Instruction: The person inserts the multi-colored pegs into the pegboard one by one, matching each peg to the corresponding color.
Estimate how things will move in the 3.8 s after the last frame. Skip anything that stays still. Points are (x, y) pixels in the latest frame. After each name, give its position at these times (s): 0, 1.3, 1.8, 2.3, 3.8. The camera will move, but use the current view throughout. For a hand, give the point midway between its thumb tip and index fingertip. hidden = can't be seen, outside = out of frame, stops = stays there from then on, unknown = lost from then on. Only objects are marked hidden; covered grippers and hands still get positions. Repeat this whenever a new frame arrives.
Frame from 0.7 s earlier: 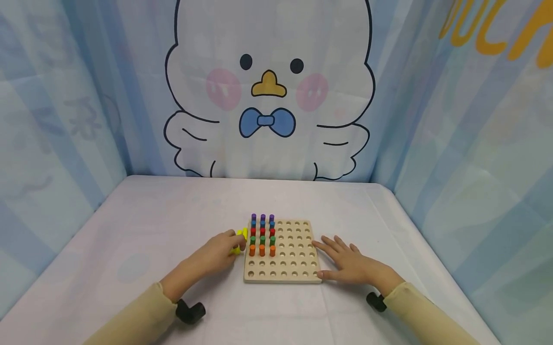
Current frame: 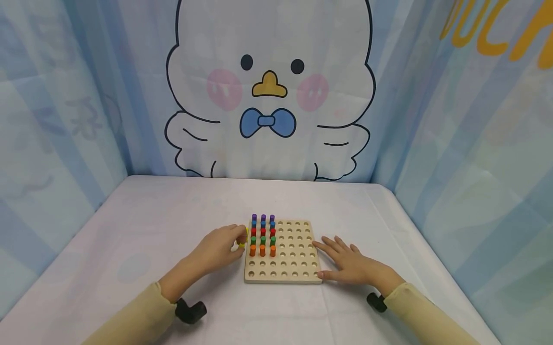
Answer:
yellow peg: (241, 246) (251, 258) stops
left hand: (247, 247) (254, 251) (255, 252) (256, 253) (245, 242)

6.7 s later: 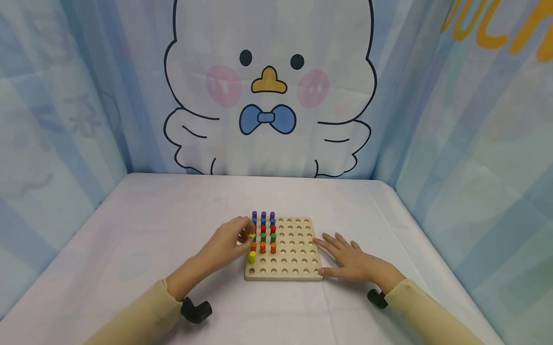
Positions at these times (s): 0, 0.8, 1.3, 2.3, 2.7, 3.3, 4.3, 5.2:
yellow peg: (252, 236) (262, 253) (263, 257) stops
left hand: (255, 237) (263, 247) (265, 251) (263, 244) (257, 230) (250, 225) (249, 231) (256, 226)

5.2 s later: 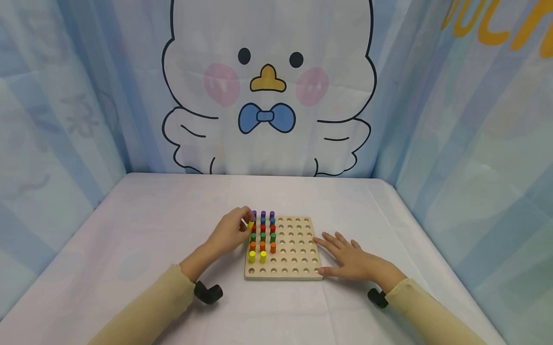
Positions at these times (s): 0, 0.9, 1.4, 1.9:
yellow peg: (251, 226) (274, 253) (273, 257) hidden
left hand: (255, 226) (277, 244) (276, 250) unknown

